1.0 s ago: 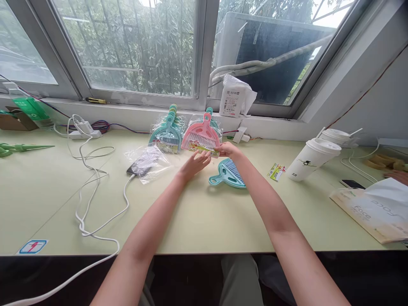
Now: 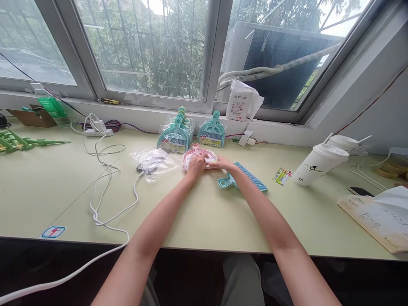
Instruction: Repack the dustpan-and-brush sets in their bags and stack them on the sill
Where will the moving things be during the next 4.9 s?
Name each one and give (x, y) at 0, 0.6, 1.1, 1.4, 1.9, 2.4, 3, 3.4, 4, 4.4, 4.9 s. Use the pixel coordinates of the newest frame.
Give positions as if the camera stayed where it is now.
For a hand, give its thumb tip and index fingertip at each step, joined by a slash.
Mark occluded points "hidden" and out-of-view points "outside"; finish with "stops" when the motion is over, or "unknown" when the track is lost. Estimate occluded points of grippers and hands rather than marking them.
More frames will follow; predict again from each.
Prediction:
pink dustpan-and-brush set in a clear bag: (198, 156) (212, 150) (211, 134) (211, 130) (211, 129) (211, 128) (212, 129) stops
teal dustpan with blue-bristled brush: (242, 178) (242, 178) (242, 178) (242, 178) (242, 178) (242, 178) (242, 178) (237, 171) (221, 169) (215, 167) (207, 161)
colorful paper label card: (282, 176) (282, 176) (282, 176) (282, 176) (282, 176) (282, 176) (282, 176) (282, 176) (282, 176) (284, 174) (239, 168)
left hand: (207, 162)/(207, 159) (206, 160)/(200, 146) (198, 144)/(199, 140) (198, 138)/(197, 130) (200, 137)/(199, 132) (200, 132)/(196, 127) (202, 132)/(202, 131) (208, 140)/(208, 140) (214, 162)/(210, 162) (206, 159)/(208, 162) (198, 156)/(200, 157)
right hand: (209, 165)/(210, 159) (224, 159)/(224, 155) (223, 145)/(224, 141) (220, 140)/(225, 136) (219, 138)/(225, 134) (223, 132)/(225, 135) (226, 135)/(231, 137) (242, 157)/(240, 156) (239, 162)/(237, 164) (267, 172)/(269, 168) (241, 173)/(237, 169)

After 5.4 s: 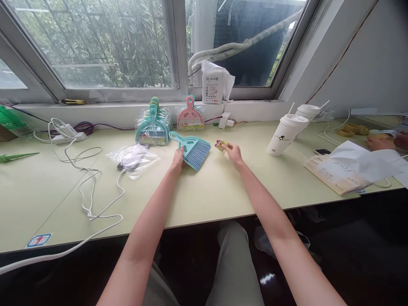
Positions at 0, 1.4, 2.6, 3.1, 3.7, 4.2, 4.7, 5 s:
colorful paper label card: (222, 146) (204, 154) (209, 155) (208, 152) stops
right hand: (221, 146)/(220, 143) (207, 150)/(211, 139) (210, 148)/(211, 143) (213, 150)/(224, 139) (207, 153)/(209, 149) stops

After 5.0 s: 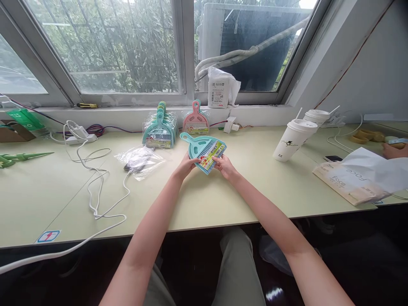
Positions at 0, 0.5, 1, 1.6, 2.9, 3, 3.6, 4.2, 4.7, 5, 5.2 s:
teal dustpan with blue-bristled brush: (205, 150) (207, 152) (206, 155) (208, 157) (208, 146) (211, 145) (215, 141) (202, 147) (199, 154) (200, 152) (202, 150)
colorful paper label card: (212, 156) (216, 155) (214, 157) (214, 158) (214, 151) (216, 150) (220, 148) (212, 151) (209, 150) (208, 151) (212, 147)
clear plastic bag: (140, 161) (140, 161) (161, 161) (162, 152) (192, 137) (191, 140) (195, 138) (192, 144) (186, 158) (183, 159) (186, 151)
left hand: (202, 160)/(200, 150) (188, 151)/(190, 150) (174, 161)/(178, 161) (177, 152)/(184, 147) (200, 150)/(203, 147) (203, 152)/(206, 149) (199, 146)/(182, 142) (203, 157)/(207, 148) (203, 157)/(209, 143) (204, 156)/(206, 141) (205, 158)/(212, 141)
right hand: (212, 157)/(213, 154) (214, 157)/(215, 154) (213, 160)/(214, 156) (214, 160)/(215, 156) (213, 153)/(215, 152) (214, 152)/(216, 151) (218, 150)/(221, 148) (206, 157)/(209, 154) (203, 161)/(206, 157) (204, 160)/(207, 157) (206, 157)/(208, 154)

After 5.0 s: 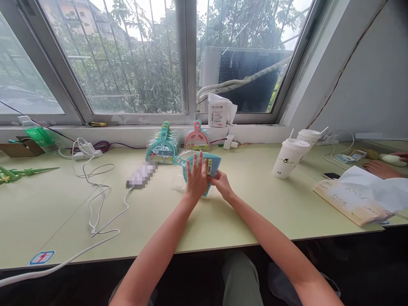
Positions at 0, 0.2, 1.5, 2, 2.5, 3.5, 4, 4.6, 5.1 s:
teal dustpan with blue-bristled brush: (201, 169) (204, 167) (206, 163) (202, 165) (213, 157) (210, 157) (210, 158) (205, 159) (204, 166)
clear plastic bag: (186, 176) (189, 169) (187, 161) (199, 162) (213, 155) (211, 159) (212, 159) (206, 163) (204, 166)
left hand: (205, 173)/(208, 158) (207, 174)/(213, 159) (169, 162)/(188, 155) (196, 162)/(209, 161) (195, 164)/(204, 162) (209, 171)/(202, 162) (207, 171)/(201, 162) (202, 170)/(197, 162) (199, 175)/(199, 171)
right hand: (205, 177)/(208, 174) (208, 174)/(210, 171) (213, 171)/(214, 167) (210, 173)/(211, 167) (217, 167)/(219, 165) (214, 171)/(216, 166) (213, 171)/(215, 167) (220, 168)/(218, 169) (220, 168)/(219, 170)

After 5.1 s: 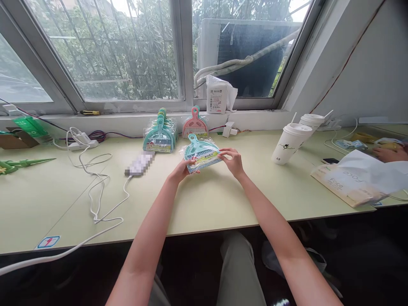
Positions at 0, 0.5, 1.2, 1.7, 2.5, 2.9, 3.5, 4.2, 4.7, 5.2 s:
teal dustpan with blue-bristled brush: (202, 154) (207, 156) (207, 146) (195, 135) (194, 127) stops
colorful paper label card: (205, 161) (208, 164) (206, 157) (196, 142) (194, 136) stops
clear plastic bag: (202, 154) (207, 156) (207, 146) (195, 135) (194, 127) stops
left hand: (197, 162)/(197, 159) (201, 162)/(196, 151) (192, 156)/(190, 151) (183, 145)/(184, 141) (187, 142)/(178, 131) (185, 140)/(177, 129) (185, 140)/(182, 131) (186, 139)/(183, 130) (186, 140)/(181, 131) (184, 145)/(179, 136)
right hand: (218, 155)/(217, 157) (218, 159)/(221, 155) (216, 154)/(224, 154) (207, 140)/(207, 138) (206, 138)/(208, 125) (203, 136)/(208, 124) (202, 140)/(207, 125) (206, 138)/(212, 125) (205, 139)/(213, 126) unknown

